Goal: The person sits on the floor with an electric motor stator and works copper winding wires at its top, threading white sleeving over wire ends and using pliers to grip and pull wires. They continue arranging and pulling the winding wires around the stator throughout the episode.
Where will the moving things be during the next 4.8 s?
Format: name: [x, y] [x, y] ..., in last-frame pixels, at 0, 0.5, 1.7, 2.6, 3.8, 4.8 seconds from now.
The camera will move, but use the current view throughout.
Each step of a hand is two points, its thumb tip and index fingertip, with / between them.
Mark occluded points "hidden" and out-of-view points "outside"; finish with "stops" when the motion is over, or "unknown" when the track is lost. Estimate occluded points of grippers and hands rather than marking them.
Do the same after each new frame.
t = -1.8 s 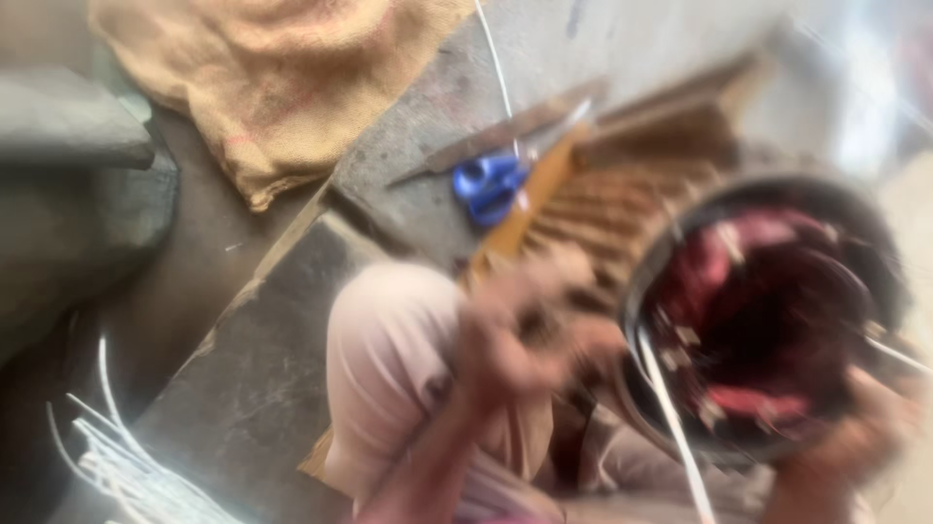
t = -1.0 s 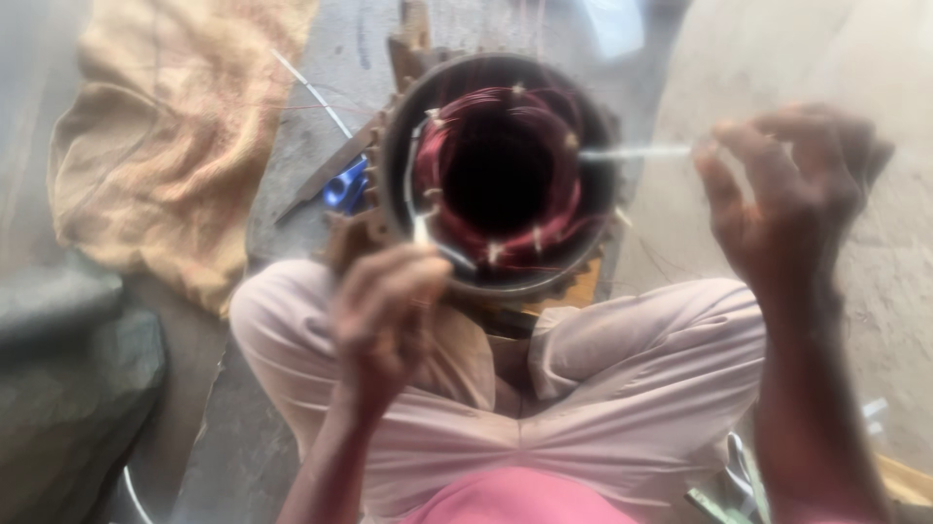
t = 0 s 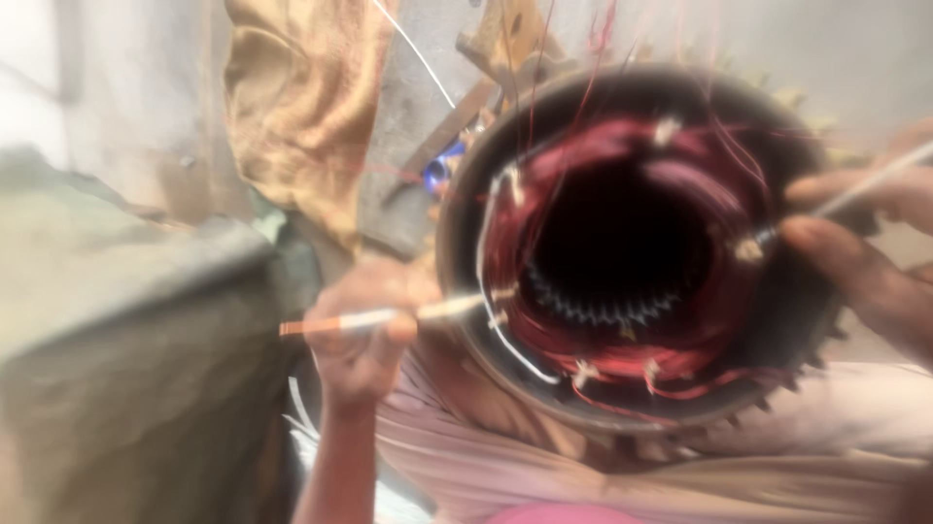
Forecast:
white-sleeved copper wire lead: [382, 317] [394, 354] [359, 322] [427, 354] [539, 397] [555, 393]
white-sleeved copper wire lead: [860, 189] [777, 266] [743, 149] [922, 192] outside outside
left hand: [412, 322]/[416, 297] [438, 352]/[416, 303] [438, 294]/[427, 289] [509, 308]/[504, 295] [547, 321]/[526, 327] [544, 310]/[522, 319]
right hand: [806, 241]/[812, 214] [734, 291]/[726, 268] [753, 245]/[745, 247] [789, 271]/[802, 232] outside outside

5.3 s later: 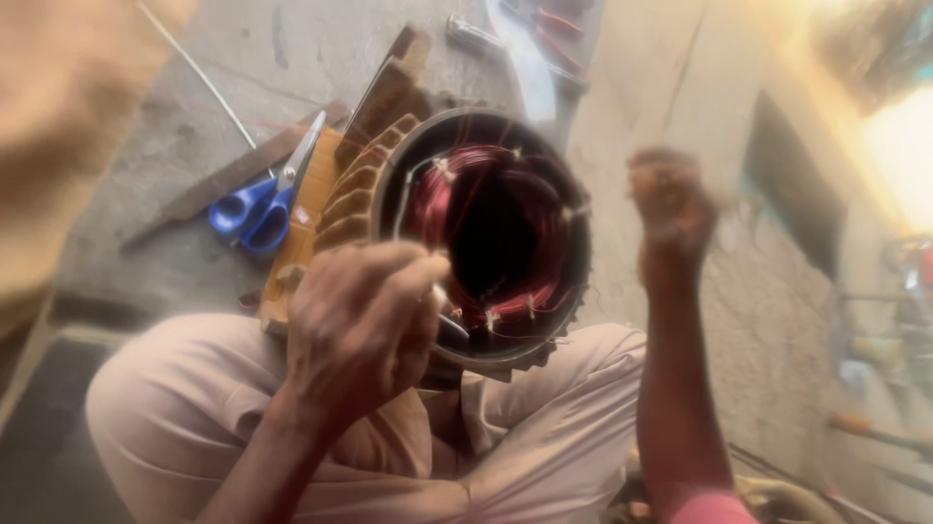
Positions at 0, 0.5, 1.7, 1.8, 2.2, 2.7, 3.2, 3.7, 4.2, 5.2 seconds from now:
white-sleeved copper wire lead: [439, 291] [535, 326] hidden hidden hidden hidden hidden hidden hidden hidden
white-sleeved copper wire lead: [599, 236] [542, 276] [552, 255] [538, 237] [539, 237] [534, 245] [531, 242] [535, 246] [525, 237] [526, 233]
left hand: [437, 286]/[436, 265] [520, 322]/[517, 321] [554, 283]/[537, 300] [521, 257]/[515, 270] [527, 255]/[521, 263] [518, 282]/[525, 277] [519, 282]/[525, 278] [513, 284]/[518, 283] [511, 274]/[515, 267] [511, 271]/[515, 260]
right hand: [642, 181]/[642, 179] [543, 335]/[545, 320] [527, 330]/[518, 328] [521, 325]/[520, 327] [527, 312]/[519, 317] [537, 281]/[519, 282] [531, 272]/[516, 274] [512, 293]/[542, 292] [524, 277]/[507, 296] [513, 266]/[514, 283]

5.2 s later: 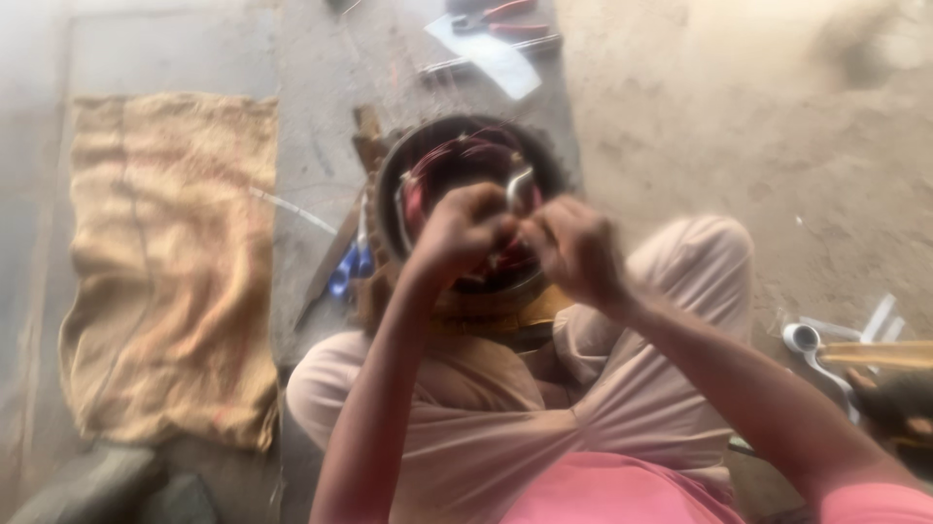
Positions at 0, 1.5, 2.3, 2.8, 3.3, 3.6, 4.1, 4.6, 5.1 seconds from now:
red-handled pliers: [499, 22] [499, 22] [499, 22] [584, 71] [700, 139] [791, 245] [706, 238] [626, 297] [623, 296]
white-sleeved copper wire lead: [516, 186] [485, 181] [499, 227] [523, 241] [518, 197] [523, 190] [532, 186] stops
left hand: [511, 220]/[517, 210] [522, 204]/[518, 210] [487, 246]/[476, 248] [486, 264]/[473, 263] [512, 248]/[504, 246] [525, 226]/[513, 242] [531, 216]/[527, 236] [531, 222]/[525, 244] [533, 222]/[525, 245]
right hand: [525, 216]/[538, 230] [684, 315]/[689, 309] [505, 17]/outside unknown

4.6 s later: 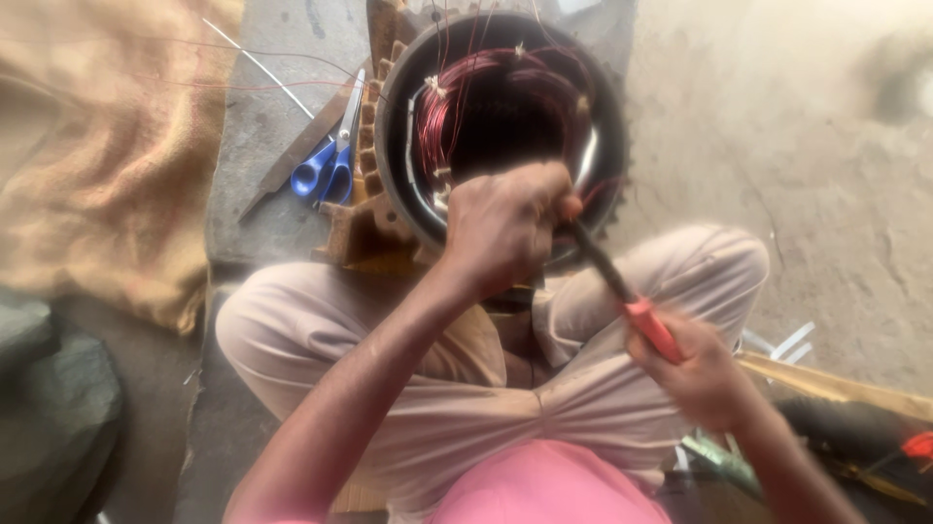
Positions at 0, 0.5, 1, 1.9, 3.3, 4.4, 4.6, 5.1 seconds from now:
red-handled pliers: [630, 301] [630, 302] [611, 333] [604, 350] [624, 313] [607, 317] [603, 343] [604, 250]
left hand: [570, 197]/[554, 222] [574, 200]/[555, 223] [585, 214]/[552, 228] [578, 207]/[554, 224] [579, 202]/[548, 226] [588, 214]/[544, 225] [585, 215]/[553, 223] [561, 164]/[563, 200]
right hand: [644, 348]/[620, 318] [632, 363]/[644, 315] [628, 374]/[615, 373] [633, 399]/[597, 373] [618, 370]/[635, 317] [602, 373]/[615, 335] [617, 385]/[576, 360] [585, 292]/[614, 247]

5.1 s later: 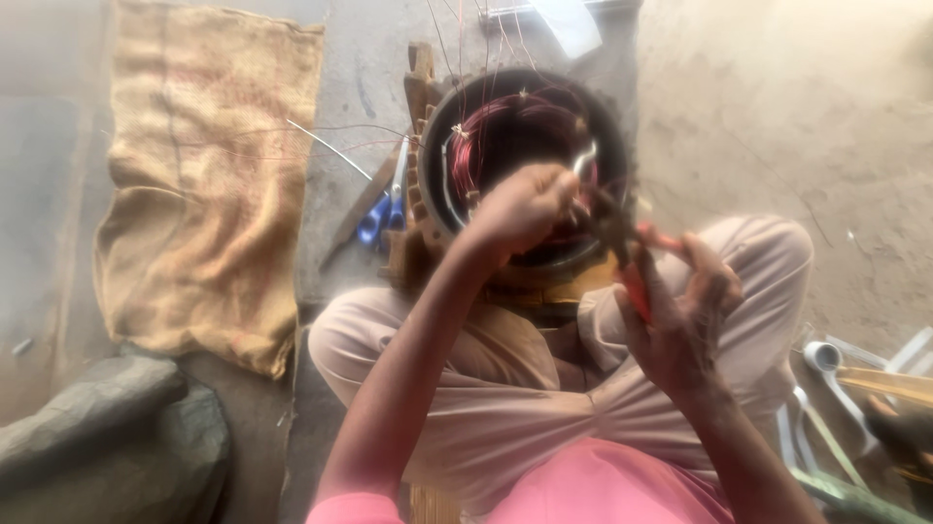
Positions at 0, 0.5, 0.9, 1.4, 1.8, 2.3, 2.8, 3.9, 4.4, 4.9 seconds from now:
red-handled pliers: [630, 247] [613, 240] [617, 232] [615, 223] [607, 248] [587, 288] [593, 266] [601, 269] [647, 297] [670, 297]
white-sleeved copper wire lead: hidden hidden hidden hidden hidden hidden hidden [480, 228] [498, 230] [499, 230]
white-sleeved copper wire lead: [585, 160] [583, 157] [582, 162] [573, 165] [565, 172] [566, 183] [562, 185] [560, 175] [574, 177] [577, 178]
left hand: [576, 178]/[584, 209] [569, 176]/[583, 204] [581, 194]/[584, 219] [575, 200]/[572, 228] [569, 206]/[569, 232] [564, 223]/[557, 241] [563, 226]/[548, 241] [531, 197]/[588, 183] [550, 201]/[598, 191] [557, 201]/[600, 191]
right hand: [621, 290]/[639, 243] [601, 272]/[625, 227] [619, 253]/[666, 230] [626, 238]/[650, 223] [613, 251]/[637, 246] [589, 309]/[616, 319] [608, 280]/[616, 287] [621, 294]/[636, 277] [678, 345]/[681, 304] [736, 349]/[729, 310]

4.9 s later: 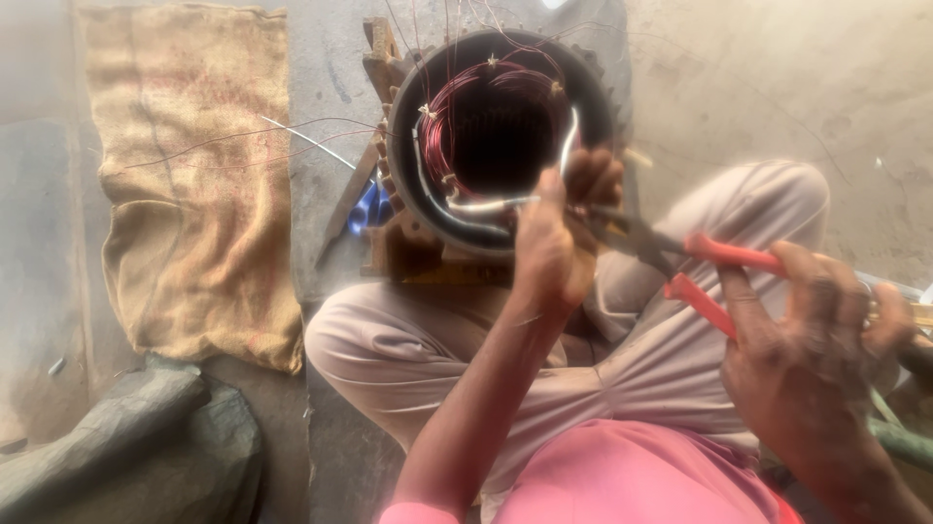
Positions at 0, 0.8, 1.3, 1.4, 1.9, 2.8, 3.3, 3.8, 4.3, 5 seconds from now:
red-handled pliers: [674, 259] [662, 255] [680, 356] [677, 354] [670, 294] [657, 262] [683, 369] [926, 370] [830, 261] [824, 259]
white-sleeved copper wire lead: [569, 141] [569, 137] [568, 139] [568, 140] [567, 141] [566, 141] [568, 143] [552, 159] stops
left hand: [546, 171]/[591, 154] [554, 169]/[591, 155] [547, 172]/[589, 160] [544, 175]/[589, 162] [537, 174]/[587, 159] [540, 174]/[587, 158] [536, 177]/[586, 163] [227, 422]/[252, 405] [603, 271]/[573, 245] [638, 236]/[632, 213]
right hand: [746, 307]/[736, 267] [726, 320]/[714, 277] [720, 428]/[692, 413] [703, 423]/[672, 384] [688, 351]/[681, 303] [697, 313]/[688, 270] [734, 396]/[696, 405] outside [849, 274]/[823, 285] [834, 276]/[814, 287]

